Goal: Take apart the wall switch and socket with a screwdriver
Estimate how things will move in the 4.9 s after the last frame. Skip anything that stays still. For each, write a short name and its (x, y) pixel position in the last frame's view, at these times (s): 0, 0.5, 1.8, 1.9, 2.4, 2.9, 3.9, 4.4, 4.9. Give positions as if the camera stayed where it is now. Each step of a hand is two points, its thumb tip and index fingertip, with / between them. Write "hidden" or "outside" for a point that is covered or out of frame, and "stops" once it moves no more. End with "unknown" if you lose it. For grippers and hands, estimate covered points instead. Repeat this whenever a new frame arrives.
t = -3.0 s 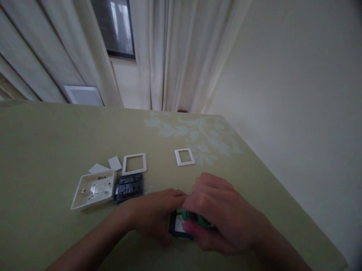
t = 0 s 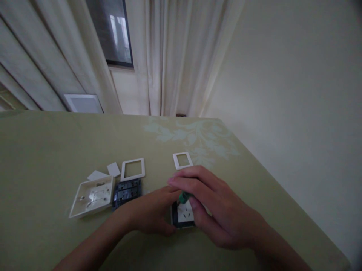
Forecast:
green-handled screwdriver: (184, 197) (184, 192) (194, 199) (194, 198) (196, 196) (197, 176) (199, 175) (205, 161) hidden
black socket module with white face: (185, 213) (185, 213) (184, 212) (185, 212) (185, 213) (187, 209) (182, 197) (182, 162) (170, 170)
white square mounting box: (171, 216) (188, 214) stops
left hand: (173, 230)/(194, 203) (186, 201)/(190, 208) (190, 207)/(188, 208) (188, 204)/(187, 211) (190, 205)/(190, 211) (186, 213)/(186, 195) (172, 213)/(184, 184) (164, 165)/(162, 151) (167, 159)/(171, 144)
right hand: (189, 201)/(169, 183) (186, 188)/(173, 175) (183, 197)/(173, 183) (183, 197)/(173, 183) (184, 195)/(175, 180) (187, 190)/(175, 176) (183, 177)/(183, 180) (189, 153)/(189, 156) (176, 182)/(173, 182)

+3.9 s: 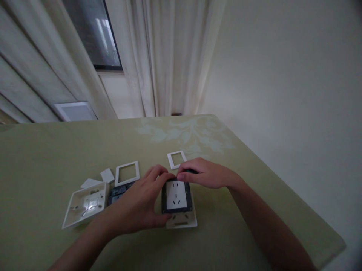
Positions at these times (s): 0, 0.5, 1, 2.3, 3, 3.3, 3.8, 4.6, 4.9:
green-handled screwdriver: (191, 172) (197, 157) hidden hidden (201, 166) (233, 145) (251, 139) (226, 170) (232, 175)
black socket module with white face: (176, 195) (174, 161) (160, 170) (163, 160) (175, 146) (206, 125) (224, 115) (188, 160) (189, 163)
white socket cover frame: (177, 159) (177, 159) (177, 159) (177, 159) (177, 159) (177, 159) (177, 159) (170, 165) (172, 164)
left hand: (167, 212)/(178, 182) (156, 166)/(154, 151) (159, 159)/(164, 143) (161, 153)/(162, 140) (171, 145)/(176, 146) (180, 144)/(180, 146) (183, 149)/(181, 146) (167, 173)/(170, 160) (173, 170)/(173, 160)
right hand: (175, 176)/(177, 179) (180, 151)/(180, 154) (166, 181)/(165, 181) (173, 171)/(173, 175) (190, 156)/(187, 161) (216, 133)/(220, 140) (233, 126)/(236, 133) (193, 160)/(190, 161) (195, 164)/(195, 164)

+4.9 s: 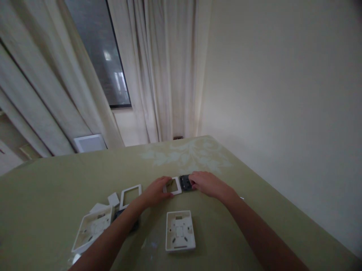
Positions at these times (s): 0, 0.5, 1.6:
green-handled screwdriver: (229, 193) hidden (224, 206)
black socket module with white face: (188, 183) (187, 182) (194, 198)
white square mounting box: (180, 231) (181, 235) (166, 213)
left hand: (174, 192)/(174, 182) (180, 265)/(190, 217) (186, 193)/(185, 195)
right hand: (194, 184)/(193, 185) (188, 186)/(187, 179) (193, 185)/(191, 189)

